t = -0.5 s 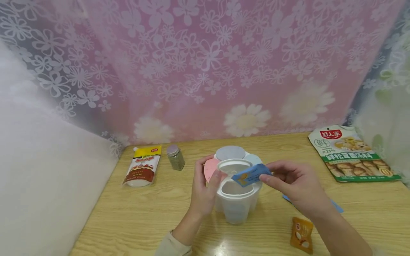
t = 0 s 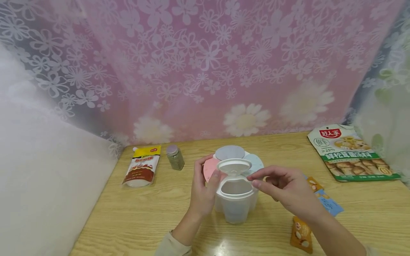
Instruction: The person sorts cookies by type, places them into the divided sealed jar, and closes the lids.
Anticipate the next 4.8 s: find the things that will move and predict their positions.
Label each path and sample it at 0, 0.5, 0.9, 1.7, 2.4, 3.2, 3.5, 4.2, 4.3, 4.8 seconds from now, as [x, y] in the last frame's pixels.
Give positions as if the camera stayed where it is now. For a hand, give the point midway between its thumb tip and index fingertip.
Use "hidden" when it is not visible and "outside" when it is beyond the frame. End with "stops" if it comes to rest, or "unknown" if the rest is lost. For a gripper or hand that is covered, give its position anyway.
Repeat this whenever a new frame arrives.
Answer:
blue cookie packet: [291, 179] [291, 179] [291, 179] [291, 179] [291, 179] [291, 176] [291, 176] [288, 172] [288, 172] [286, 169]
right hand: [258, 180] [277, 172] [288, 170] [295, 173] [294, 172] [294, 173] [294, 174] [294, 170] [294, 169] [292, 165]

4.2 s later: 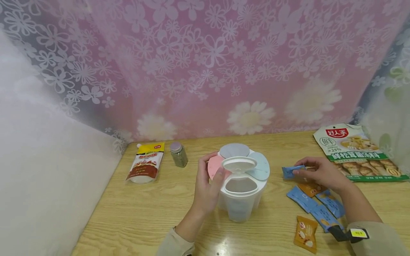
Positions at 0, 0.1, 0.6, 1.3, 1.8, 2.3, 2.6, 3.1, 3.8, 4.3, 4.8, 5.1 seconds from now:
blue cookie packet: [293, 171] [293, 171] [292, 168] [291, 167] [292, 168] [295, 171] [293, 172] [270, 170] [248, 180] [250, 182] hidden hidden
right hand: [298, 169] [298, 168] [297, 164] [297, 163] [299, 163] [303, 166] [302, 167] [283, 169] [264, 180] [266, 179] [266, 181] [281, 179]

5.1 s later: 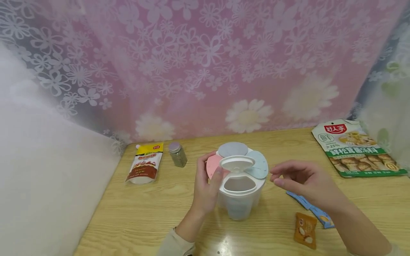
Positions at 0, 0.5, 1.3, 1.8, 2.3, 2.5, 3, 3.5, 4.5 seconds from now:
blue cookie packet: [299, 199] [299, 199] [299, 199] [299, 199] [296, 195] [297, 195] [293, 194] [293, 196] [294, 178]
right hand: [279, 177] [296, 178] [303, 188] [305, 190] [304, 193] [304, 195] [306, 198] [309, 198] [310, 183]

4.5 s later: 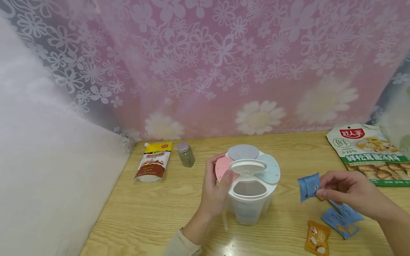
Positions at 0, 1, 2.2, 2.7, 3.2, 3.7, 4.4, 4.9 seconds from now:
blue cookie packet: [310, 186] [276, 167] hidden hidden hidden hidden hidden hidden
right hand: [325, 190] [296, 165] [271, 181] [296, 169] [315, 173] [328, 183] [339, 197] [338, 211]

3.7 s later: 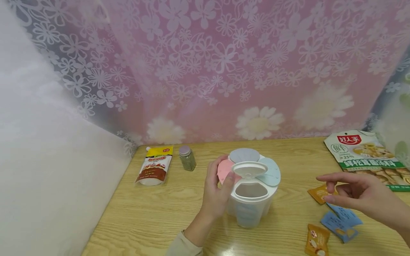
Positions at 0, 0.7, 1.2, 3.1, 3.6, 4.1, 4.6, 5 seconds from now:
blue cookie packet: [340, 227] [340, 227] [340, 227] [327, 211] [319, 204] [303, 198] [276, 181] [250, 183]
right hand: [326, 186] [337, 200] [337, 215] [339, 206] [333, 199] [319, 193] [297, 177] [269, 182]

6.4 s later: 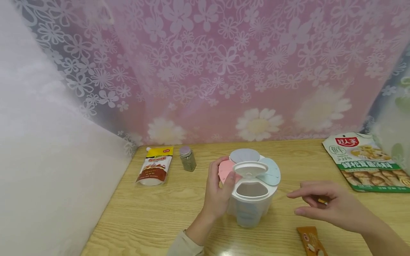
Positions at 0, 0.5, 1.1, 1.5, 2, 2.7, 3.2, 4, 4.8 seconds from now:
blue cookie packet: [342, 216] [342, 216] [342, 216] [339, 212] [343, 213] [341, 216] [332, 211] [302, 195] [258, 176]
right hand: [299, 202] [319, 203] [335, 208] [340, 208] [339, 211] [342, 206] unknown

